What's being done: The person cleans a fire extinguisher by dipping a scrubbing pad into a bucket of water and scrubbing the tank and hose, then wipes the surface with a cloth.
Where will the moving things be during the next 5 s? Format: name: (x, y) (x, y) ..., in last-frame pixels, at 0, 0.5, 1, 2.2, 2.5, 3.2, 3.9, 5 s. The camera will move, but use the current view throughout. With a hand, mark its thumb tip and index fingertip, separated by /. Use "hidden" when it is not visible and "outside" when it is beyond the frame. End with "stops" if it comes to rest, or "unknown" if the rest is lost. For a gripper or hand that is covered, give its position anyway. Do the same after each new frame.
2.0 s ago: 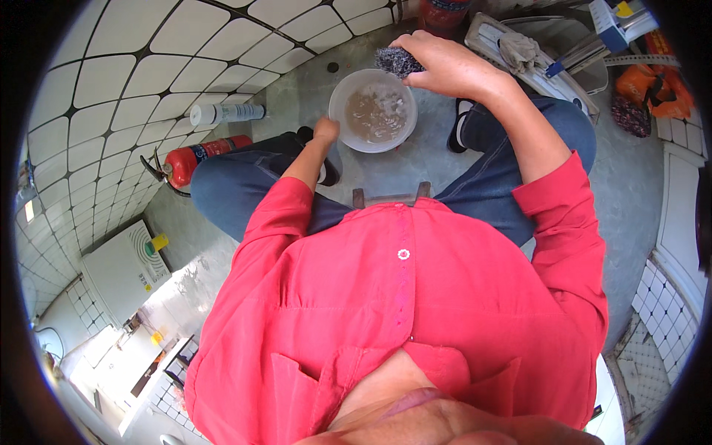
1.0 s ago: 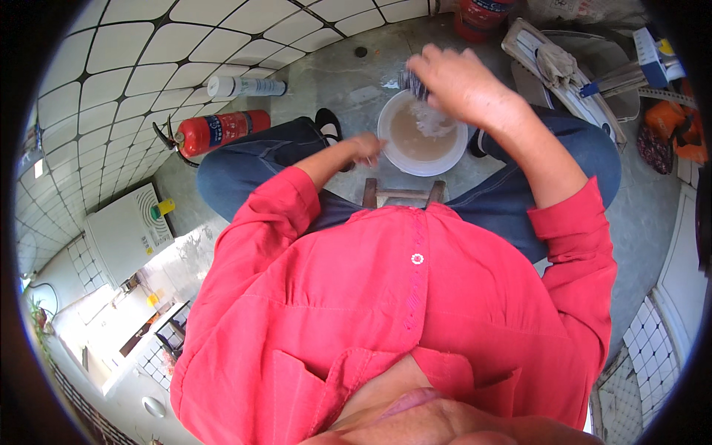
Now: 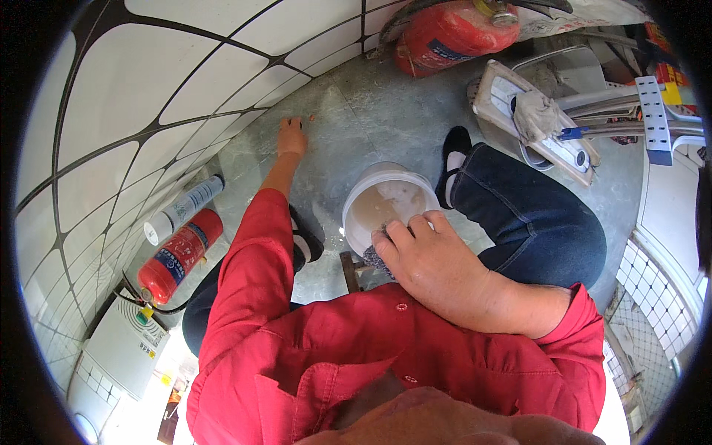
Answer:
steel wool scrubbing pad: (378, 259) (385, 263) (393, 240) (385, 207) (387, 213) hidden hidden hidden
small round black cap: (311, 179) (309, 159) (264, 244) hidden hidden hidden hidden hidden
red fire extinguisher with black hose: (453, 37) (453, 37) (453, 37) (453, 37) (453, 37) (453, 37) (463, 42) (295, 139)
left hand: (302, 137)/(299, 120) (305, 138)/(309, 127) (269, 156)/(273, 151) unknown
right hand: (409, 259)/(391, 236) (413, 265)/(399, 248) (412, 239)/(399, 223) (405, 215)/(386, 189) (413, 223)/(391, 197) (396, 237)/(383, 210) (394, 243)/(378, 218) (398, 226)/(378, 201)

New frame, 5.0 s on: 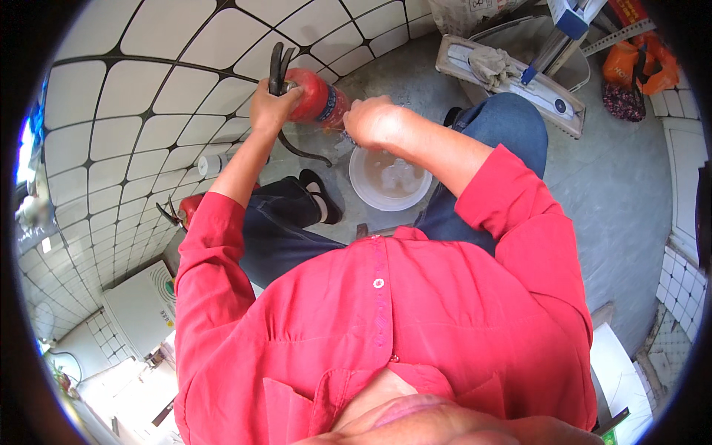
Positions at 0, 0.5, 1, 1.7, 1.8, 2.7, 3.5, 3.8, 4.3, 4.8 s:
steel wool scrubbing pad: hidden (319, 103) (315, 154) (323, 152) (310, 137) (319, 139) (321, 133) (322, 175) (333, 181) (338, 176)
red fire extinguisher with black hose: (315, 100) (307, 108) (308, 98) (310, 103) (307, 100) (308, 101) (324, 95) (327, 103) stops
left hand: (300, 89)/(283, 89) (267, 112)/(281, 112) (315, 152)/(315, 131) (316, 150)/(321, 136) (298, 146)/(316, 138) (300, 141)/(296, 136) (341, 182)/(341, 177) (339, 191)/(336, 186) (336, 190)/(335, 185) (348, 191)/(345, 189)
right hand: (373, 140)/(362, 127) (321, 120)/(326, 96) (330, 159)/(314, 147) (326, 163)/(323, 140) (302, 142)/(306, 121) (305, 152)/(313, 141) (308, 150)/(316, 136) (315, 182)/(321, 157) (324, 189)/(333, 168) (330, 190)/(337, 169)

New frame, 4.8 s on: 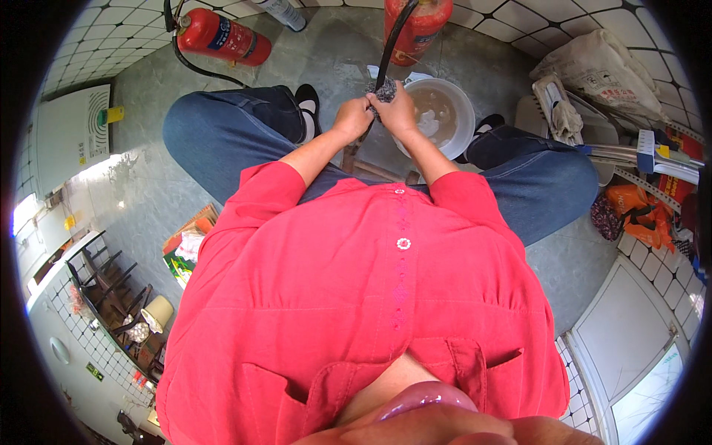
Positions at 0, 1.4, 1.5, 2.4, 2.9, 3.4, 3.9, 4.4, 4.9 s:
steel wool scrubbing pad: (384, 90) (379, 111) (383, 113) (375, 138) (365, 147) (372, 159) (371, 166) (369, 166) (381, 170)
red fire extinguisher with black hose: (416, 24) (407, 51) (409, 53) (405, 53) (401, 56) (402, 59) stops
left hand: (375, 109)/(371, 105) (383, 77)/(379, 80) (389, 76)/(386, 79) (383, 85)/(379, 87) (381, 86)/(380, 88) (384, 85)/(386, 90) (365, 109)/(360, 106) (381, 122)/(380, 121) (371, 114)/(368, 113)
right hand: (368, 97)/(387, 84) (359, 111)/(366, 95) (361, 114)/(366, 101) (367, 139)/(369, 121) (356, 140)/(363, 123) (365, 158)/(368, 137) (359, 161)/(371, 156) (360, 158)/(369, 153) (372, 158)/(370, 150)

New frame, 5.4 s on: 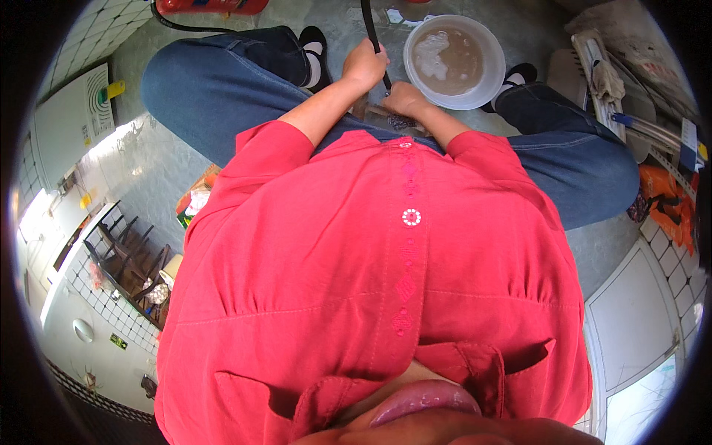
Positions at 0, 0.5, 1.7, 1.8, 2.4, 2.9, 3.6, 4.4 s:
steel wool scrubbing pad: (397, 116) (446, 64) (468, 25) (467, 12) outside outside outside outside
left hand: (382, 51)/(380, 53) (380, 44)/(377, 45) outside outside outside outside outside outside
right hand: (386, 100)/(392, 98) (428, 47)/(437, 42) (464, 33)/(479, 17) (464, 22)/(481, 4) outside outside outside outside

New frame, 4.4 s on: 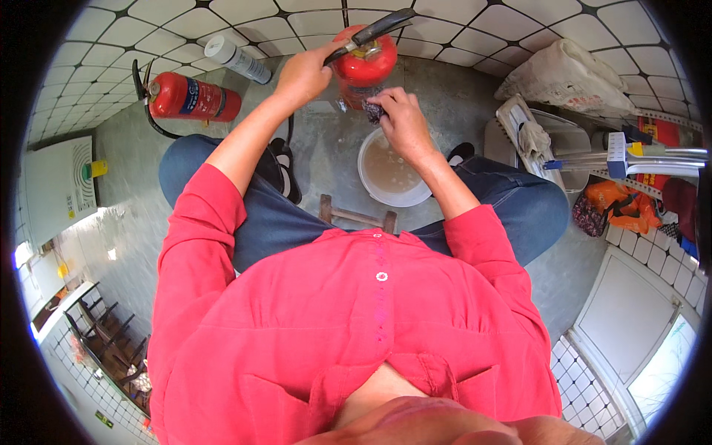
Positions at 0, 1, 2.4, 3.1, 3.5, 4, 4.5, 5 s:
steel wool scrubbing pad: (375, 110) (359, 76) (402, 88) (384, 97) (342, 76) (371, 112) (347, 74) (353, 95)
red fire extinguisher with black hose: (364, 66) (350, 61) (358, 86) (352, 91) (354, 100) (348, 92) (355, 101) (349, 91)
left hand: (322, 69)/(342, 43) (307, 49)/(329, 29) (326, 81)/(351, 62) (318, 93)/(343, 71) (315, 93)/(344, 68) (318, 89)/(345, 64) (319, 88)/(341, 60) (319, 85)/(341, 59)
right hand: (391, 107)/(383, 88) (371, 84)/(361, 62) (404, 80)/(406, 65) (389, 92)/(379, 82) (346, 62)/(342, 57) (377, 114)/(374, 101) (352, 74)/(346, 64) (362, 107)/(353, 97)

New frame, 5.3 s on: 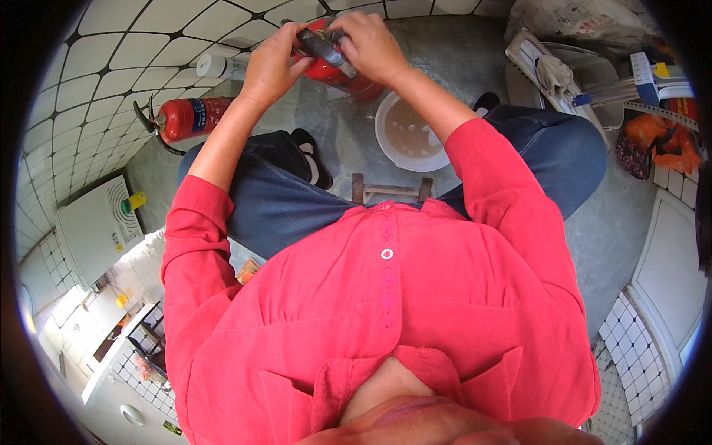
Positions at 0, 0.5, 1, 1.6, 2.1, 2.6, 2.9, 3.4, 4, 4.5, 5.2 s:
steel wool scrubbing pad: (337, 40) (370, 45) (362, 70) (328, 71) (370, 75) (378, 80) (357, 58) (362, 67) (309, 57) (307, 57) (344, 53)
red fire extinguisher with black hose: (339, 63) (349, 54) (335, 52) (328, 49) (331, 55) (333, 58) (331, 51) (336, 48) (300, 64) (291, 67) (283, 67)
left hand: (310, 60)/(307, 27) (334, 55)/(318, 25) (310, 49)/(296, 24) (292, 50)/(303, 20) (293, 50)/(306, 28) (321, 46)/(310, 18) (301, 38)/(300, 24) (300, 38)/(299, 23) (235, 75)/(232, 63) (220, 83)/(219, 70) (206, 89)/(207, 85)
right hand: (345, 37)/(337, 28) (374, 42)/(372, 27) (360, 57)/(363, 32) (337, 96)/(319, 78) (380, 81)/(374, 71) (376, 62)/(377, 47) (363, 52)/(363, 36) (366, 56)/(366, 44) (318, 58)/(308, 41) (324, 58)/(313, 44) (334, 54)/(330, 45)

